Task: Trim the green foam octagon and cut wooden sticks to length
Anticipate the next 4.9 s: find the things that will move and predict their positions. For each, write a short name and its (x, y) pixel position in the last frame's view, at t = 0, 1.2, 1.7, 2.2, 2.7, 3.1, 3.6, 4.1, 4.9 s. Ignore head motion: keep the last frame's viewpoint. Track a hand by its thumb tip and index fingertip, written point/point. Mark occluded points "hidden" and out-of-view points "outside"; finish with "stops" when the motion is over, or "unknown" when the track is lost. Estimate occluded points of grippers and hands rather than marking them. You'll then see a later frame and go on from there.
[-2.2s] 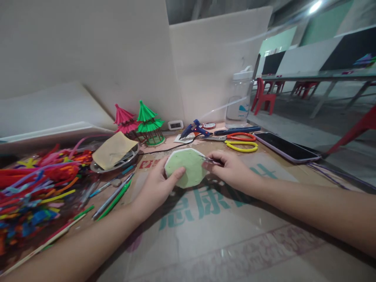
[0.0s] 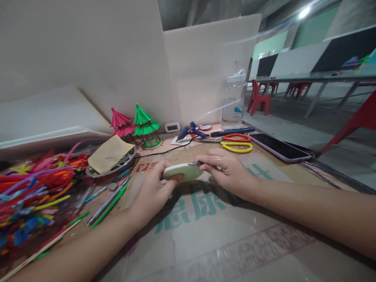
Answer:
light green foam octagon: (183, 172) (180, 171) (180, 169) (180, 171) (181, 172) (182, 174) (176, 168) (180, 165) (180, 165)
small metal snips: (203, 164) (205, 149) (202, 164) (201, 168) (202, 159) (202, 163) (207, 148) (206, 157) (204, 152)
left hand: (177, 176)/(174, 176) (179, 169)/(174, 164) (174, 173)/(176, 171) (172, 177)/(178, 173) (178, 172)/(176, 170) (179, 176)/(178, 173) (173, 163)/(171, 159) (178, 166)/(176, 157) (179, 168)/(175, 160)
right hand: (200, 166)/(194, 162) (204, 151)/(199, 154) (200, 167)/(194, 163) (199, 169)/(194, 166) (201, 162)/(196, 155) (201, 165)/(195, 163) (207, 144)/(203, 151) (197, 162)/(198, 163) (203, 155)/(197, 152)

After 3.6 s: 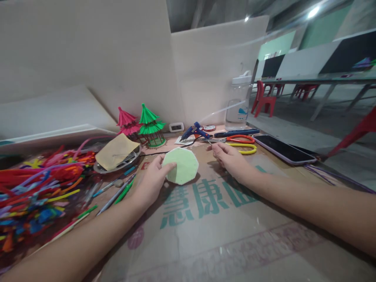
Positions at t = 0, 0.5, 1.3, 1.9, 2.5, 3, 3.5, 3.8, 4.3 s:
light green foam octagon: (180, 166) (185, 164) (185, 164) (185, 177) (184, 177) (187, 171) stops
small metal snips: (211, 147) (210, 157) (208, 152) (204, 167) (203, 173) (207, 161) (204, 168) (203, 172) (203, 171)
left hand: (178, 162)/(176, 157) (183, 164)/(180, 156) (184, 166)/(180, 159) (190, 180)/(191, 177) (190, 179)/(191, 178) (187, 174)/(189, 176) (183, 174)/(191, 171) stops
right hand: (211, 144)/(208, 151) (201, 161)/(202, 163) (208, 154)/(201, 152) (204, 172)/(198, 167) (203, 178)/(196, 173) (207, 163)/(201, 160) (204, 171)/(200, 167) (203, 175)/(199, 172) (204, 173)/(200, 170)

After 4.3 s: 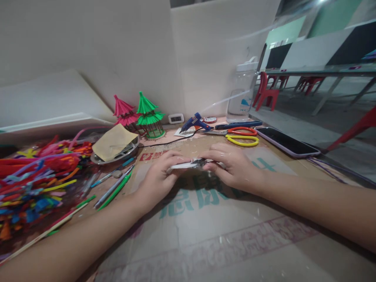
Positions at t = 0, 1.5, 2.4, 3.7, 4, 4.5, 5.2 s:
small metal snips: (203, 162) (202, 165) (208, 148) (202, 163) (205, 155) (204, 160) (208, 152)
left hand: (181, 167)/(192, 164) (181, 167)/(193, 164) (182, 162)/(184, 161) (179, 167)/(193, 161) (178, 165)/(189, 159) stops
right hand: (205, 165)/(200, 162) (202, 167)/(197, 162) (208, 152)/(201, 148) (204, 164)/(196, 161) (206, 158)/(198, 151) (204, 164)/(200, 159) (206, 155)/(202, 151)

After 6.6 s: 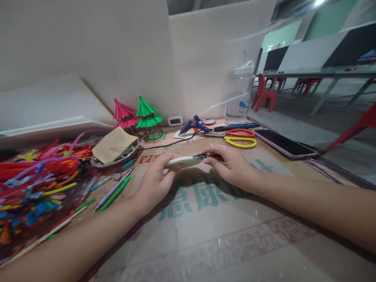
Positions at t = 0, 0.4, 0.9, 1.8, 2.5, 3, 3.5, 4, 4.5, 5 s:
small metal snips: (206, 157) (207, 148) (209, 157) (206, 152) (201, 161) (203, 161) (201, 162) (201, 161) (202, 160) (200, 163)
left hand: (175, 168)/(182, 165) (178, 163)/(181, 161) (183, 162)/(183, 162) (175, 164)/(179, 161) (174, 168)/(181, 164) stops
right hand: (203, 159)/(201, 157) (206, 153)/(202, 147) (202, 161)/(201, 164) (205, 156)/(199, 153) (200, 165)/(198, 162) (200, 164)/(201, 164) (199, 166)/(199, 163) (200, 165)/(198, 164) (201, 162)/(198, 161) (199, 167)/(197, 163)

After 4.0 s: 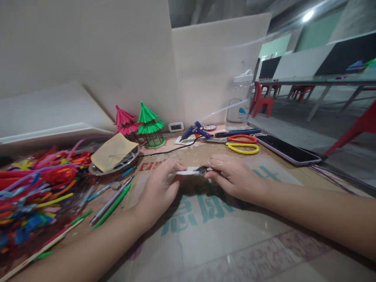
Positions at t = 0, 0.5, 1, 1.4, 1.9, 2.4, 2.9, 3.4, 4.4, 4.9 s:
small metal snips: (206, 169) (206, 168) (205, 172) (205, 171) (206, 169) (213, 153) (213, 168) (207, 167) (206, 169) (214, 168)
left hand: (177, 177)/(185, 173) (177, 176)/(185, 172) (177, 178)/(186, 173) (177, 177)/(186, 174) (176, 176)/(183, 172) (182, 170)/(181, 168) (183, 175)/(184, 169) (179, 174)/(190, 167) (180, 176)/(191, 169) (188, 174)/(185, 173)
right hand: (205, 174)/(202, 172) (206, 170)/(202, 169) (204, 175)/(201, 171) (204, 174)/(202, 173) (205, 172)/(202, 169) (211, 157)/(205, 154) (209, 173)/(201, 169) (206, 171)/(197, 162) (208, 171)/(199, 168) (213, 171)/(207, 170)

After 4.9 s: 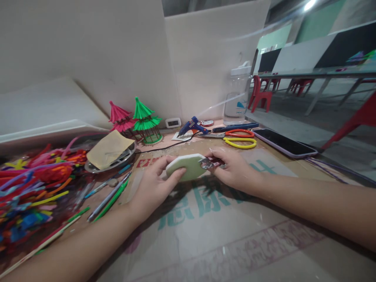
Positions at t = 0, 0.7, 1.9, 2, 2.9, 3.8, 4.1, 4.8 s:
small metal snips: (210, 163) (204, 160) (203, 164) (203, 164) (204, 160) (200, 167) (200, 167) (210, 157)
left hand: (184, 170)/(182, 168) (176, 169)/(184, 162) (177, 171)/(189, 164) (179, 170)/(190, 164) (175, 171)/(186, 163) (181, 171)/(194, 166) (181, 171)/(194, 166) (184, 164)/(183, 163)
right hand: (210, 165)/(203, 165) (205, 163)/(197, 158) (203, 168)/(195, 162) (203, 168)/(195, 162) (204, 163)/(197, 156) (202, 170)/(194, 166) (202, 169)/(192, 164) (202, 163)/(200, 159)

